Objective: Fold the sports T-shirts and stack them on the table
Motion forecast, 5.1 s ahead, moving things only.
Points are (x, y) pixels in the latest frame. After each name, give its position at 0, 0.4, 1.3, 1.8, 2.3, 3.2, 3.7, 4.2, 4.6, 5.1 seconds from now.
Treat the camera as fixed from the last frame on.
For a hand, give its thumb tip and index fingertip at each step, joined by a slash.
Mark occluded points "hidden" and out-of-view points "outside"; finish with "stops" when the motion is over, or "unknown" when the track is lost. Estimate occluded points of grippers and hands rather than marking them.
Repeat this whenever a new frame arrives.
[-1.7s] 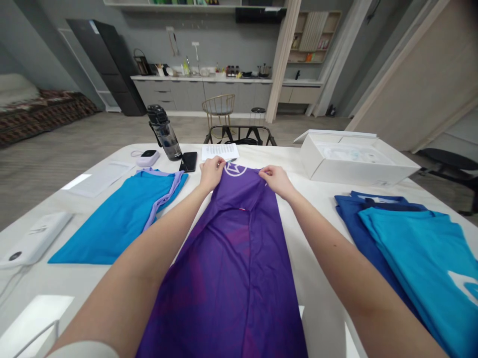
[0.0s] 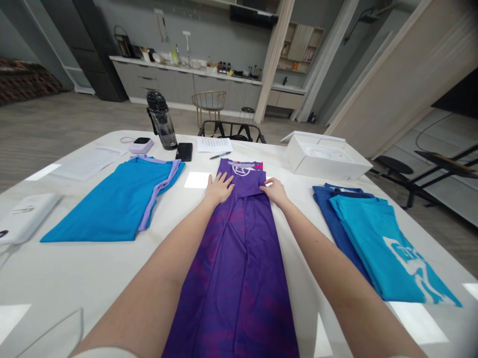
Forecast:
purple sports T-shirt: (238, 239) (238, 237) (241, 242) (244, 248) (244, 253) (248, 260) (248, 255) (250, 260) (250, 229) (242, 215)
left hand: (234, 184)/(233, 176) (233, 199)/(233, 193) (206, 291)/(201, 288) (236, 343)/(228, 330) outside outside outside (208, 356)/(217, 352) (228, 217)/(229, 214) (226, 213)/(219, 204)
right hand: (261, 188)/(264, 185) (251, 199)/(249, 197) (215, 269)/(209, 265) (237, 280)/(230, 273) (235, 314)/(230, 306) outside (308, 345)/(292, 353) (302, 348)/(297, 351) (287, 220)/(286, 226) (268, 221)/(270, 207)

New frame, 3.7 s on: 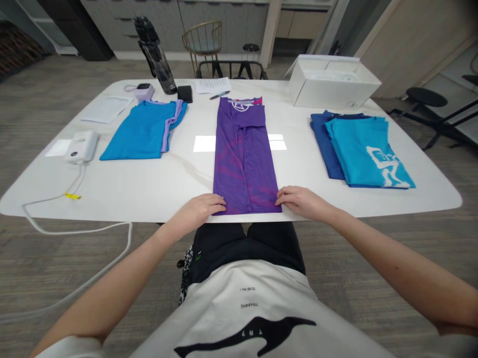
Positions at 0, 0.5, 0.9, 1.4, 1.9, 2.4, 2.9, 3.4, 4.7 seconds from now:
purple sports T-shirt: (243, 152) (245, 153) (245, 137) (242, 140) (242, 132) (243, 116) (243, 129) (243, 126) (244, 118)
left hand: (214, 209)/(229, 211) (220, 200)/(225, 202) (226, 126)/(227, 127) (228, 138)/(222, 133) (226, 114)/(226, 118) (226, 77)/(228, 78) (241, 100)/(241, 97) (234, 103)/(234, 98) (218, 136)/(217, 134)
right hand: (284, 201)/(274, 207) (279, 198)/(276, 202) (275, 126)/(276, 134) (264, 142)/(266, 132) (265, 122)/(264, 126) (264, 79)/(263, 84) (244, 98)/(243, 95) (254, 101)/(260, 97) (267, 136)/(269, 141)

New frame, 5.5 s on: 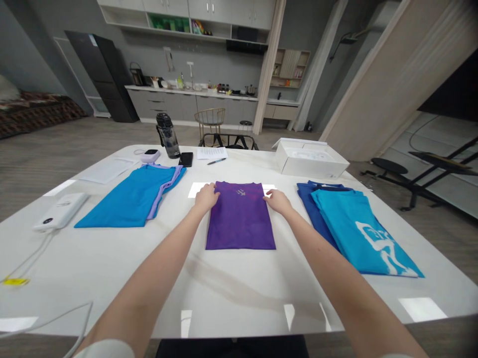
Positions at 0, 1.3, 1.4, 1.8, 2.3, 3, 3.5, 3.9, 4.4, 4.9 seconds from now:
purple sports T-shirt: (240, 215) (249, 207) (254, 207) (379, 216) (393, 261) (353, 235) (356, 234) (360, 226) stops
left hand: (219, 193)/(216, 189) (233, 173)/(233, 174) (240, 173)/(241, 172) (358, 167)/(352, 165) (365, 213)/(362, 212) (320, 195)/(319, 198) (324, 194)/(324, 193) (275, 200)/(277, 198) (170, 190)/(172, 185) (150, 176)/(152, 176)
right hand: (264, 198)/(266, 196) (278, 180)/(277, 178) (286, 181)/(284, 179) outside/(467, 186) (431, 215)/(426, 211) (363, 198)/(363, 198) (360, 199)/(359, 201) (294, 199)/(293, 202) (189, 198)/(190, 199) (175, 194)/(176, 197)

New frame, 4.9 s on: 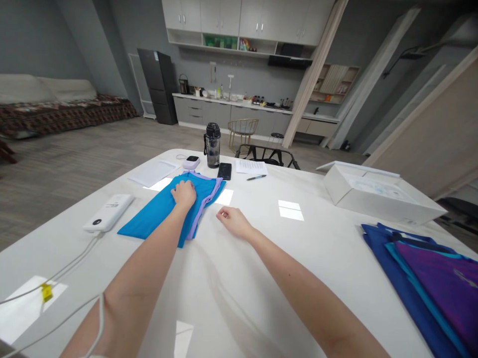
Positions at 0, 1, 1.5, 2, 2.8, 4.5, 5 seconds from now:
blue sports T-shirt with white chest logos: (164, 211) (277, 241) (302, 274) (315, 294) (316, 287) (296, 281) (290, 269)
left hand: (192, 187)/(193, 187) (314, 254)/(316, 256) (280, 231)/(270, 219) (299, 227)/(289, 213) (310, 234)/(310, 234) (250, 213)/(255, 210) (245, 200)/(241, 202)
right hand: (218, 215)/(217, 218) (311, 233)/(307, 233) (302, 269)/(302, 261) (301, 313)/(306, 307) (317, 234)/(319, 239) (278, 218)/(273, 219) (270, 195)/(270, 191)

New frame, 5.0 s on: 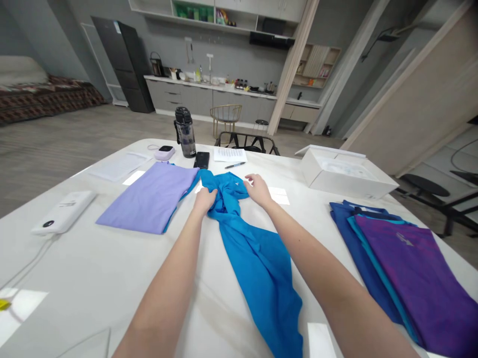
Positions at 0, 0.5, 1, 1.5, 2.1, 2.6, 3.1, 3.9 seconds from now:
blue sports T-shirt with white chest logos: (255, 249) (253, 251) (259, 246) (265, 242) (269, 239) (269, 238) (266, 229) (269, 227)
right hand: (244, 181)/(244, 178) (236, 190)/(238, 191) (302, 201)/(300, 202) (267, 194)/(268, 193) (316, 197)/(313, 191) (273, 190)/(272, 187) (273, 184)/(274, 178) (273, 177)/(278, 175)

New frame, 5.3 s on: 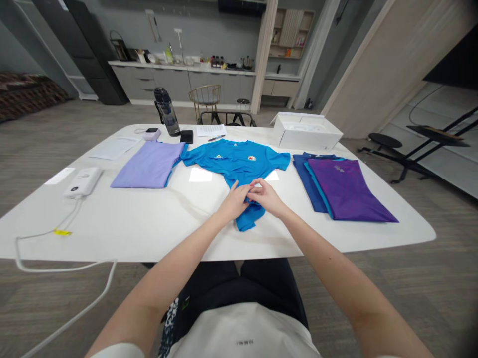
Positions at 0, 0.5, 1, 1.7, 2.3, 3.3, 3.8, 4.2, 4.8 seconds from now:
blue sports T-shirt with white chest logos: (241, 171) (233, 179) (230, 183) (238, 188) (241, 188) (237, 197) (236, 192) (237, 188) (237, 183)
left hand: (246, 200)/(256, 190) (209, 225)/(213, 227) (211, 233)/(212, 229) (226, 238)/(228, 224) (235, 224)/(234, 208) (219, 161)/(212, 155) (210, 149)/(205, 146) (208, 143)/(205, 145) (216, 140)/(213, 135)
right hand: (248, 195)/(251, 187) (237, 231)/(242, 214) (251, 228)/(249, 226) (296, 234)/(293, 230) (267, 222)/(267, 209) (251, 163)/(254, 158) (255, 151)/(259, 148) (264, 143)/(266, 143) (259, 141)/(263, 140)

